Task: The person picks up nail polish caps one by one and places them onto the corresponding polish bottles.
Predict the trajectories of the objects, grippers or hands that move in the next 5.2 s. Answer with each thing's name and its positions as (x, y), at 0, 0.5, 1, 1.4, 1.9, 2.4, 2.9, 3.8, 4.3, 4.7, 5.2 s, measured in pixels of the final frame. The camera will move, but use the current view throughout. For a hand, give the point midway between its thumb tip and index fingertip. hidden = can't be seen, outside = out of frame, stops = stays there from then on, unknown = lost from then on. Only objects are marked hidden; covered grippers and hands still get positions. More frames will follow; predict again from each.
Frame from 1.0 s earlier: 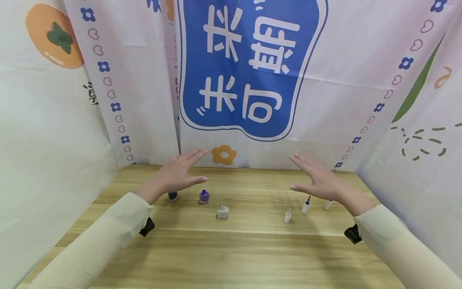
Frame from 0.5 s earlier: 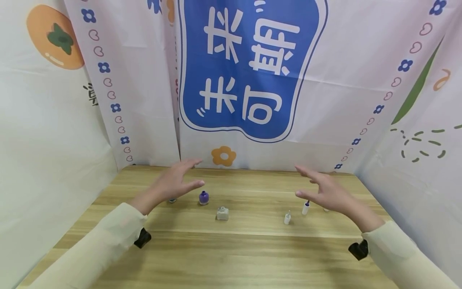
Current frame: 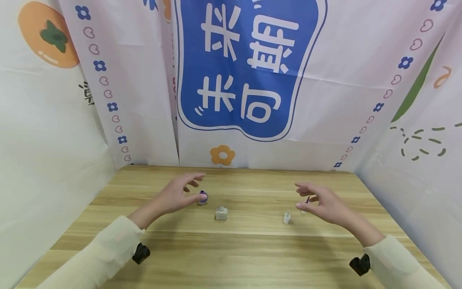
clear square nail polish bottle: (222, 214) (222, 214) (222, 214) (222, 214) (222, 214) (222, 213) (222, 213) (223, 211) (224, 209) (226, 207) (230, 206)
white cap with clear brush: (287, 218) (287, 218) (287, 218) (287, 218) (287, 218) (287, 218) (287, 217) (286, 217) (285, 215) (284, 211) (280, 205)
left hand: (201, 186) (206, 197) (209, 209) (212, 213) (217, 213) (216, 213) (215, 213) (217, 211) (218, 210) (220, 208) (223, 206)
right hand: (289, 194) (289, 204) (285, 214) (283, 218) (281, 219) (279, 220) (278, 219) (278, 217) (277, 215) (274, 211) (271, 205)

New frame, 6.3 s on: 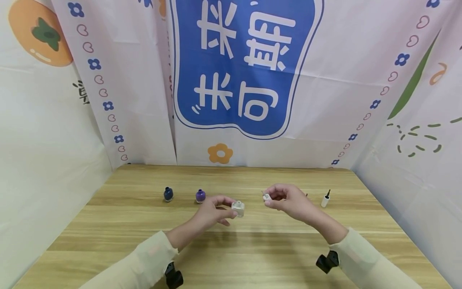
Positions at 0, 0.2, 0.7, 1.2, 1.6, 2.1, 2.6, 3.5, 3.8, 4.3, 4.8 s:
clear square nail polish bottle: (238, 210) (240, 210) (241, 212) (242, 214) (243, 214) (244, 216) stops
white cap with clear brush: (267, 198) (266, 199) (264, 200) (262, 201) (261, 202) (259, 203) (259, 204) (254, 202) (252, 204) stops
left hand: (231, 209) (233, 209) (235, 211) (236, 213) (237, 213) stops
right hand: (258, 200) (257, 201) (252, 202) (249, 205) (249, 206) (248, 207) (247, 207) (244, 205) (242, 205) (239, 208) (240, 209)

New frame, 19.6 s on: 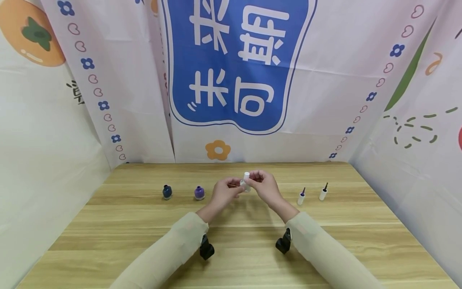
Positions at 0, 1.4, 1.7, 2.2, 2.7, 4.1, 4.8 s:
left hand: (238, 184) (240, 181) (239, 181) (239, 181) (239, 182) (235, 174) (223, 174)
right hand: (240, 178) (242, 175) (241, 175) (241, 176) (241, 176) (248, 168) (258, 168)

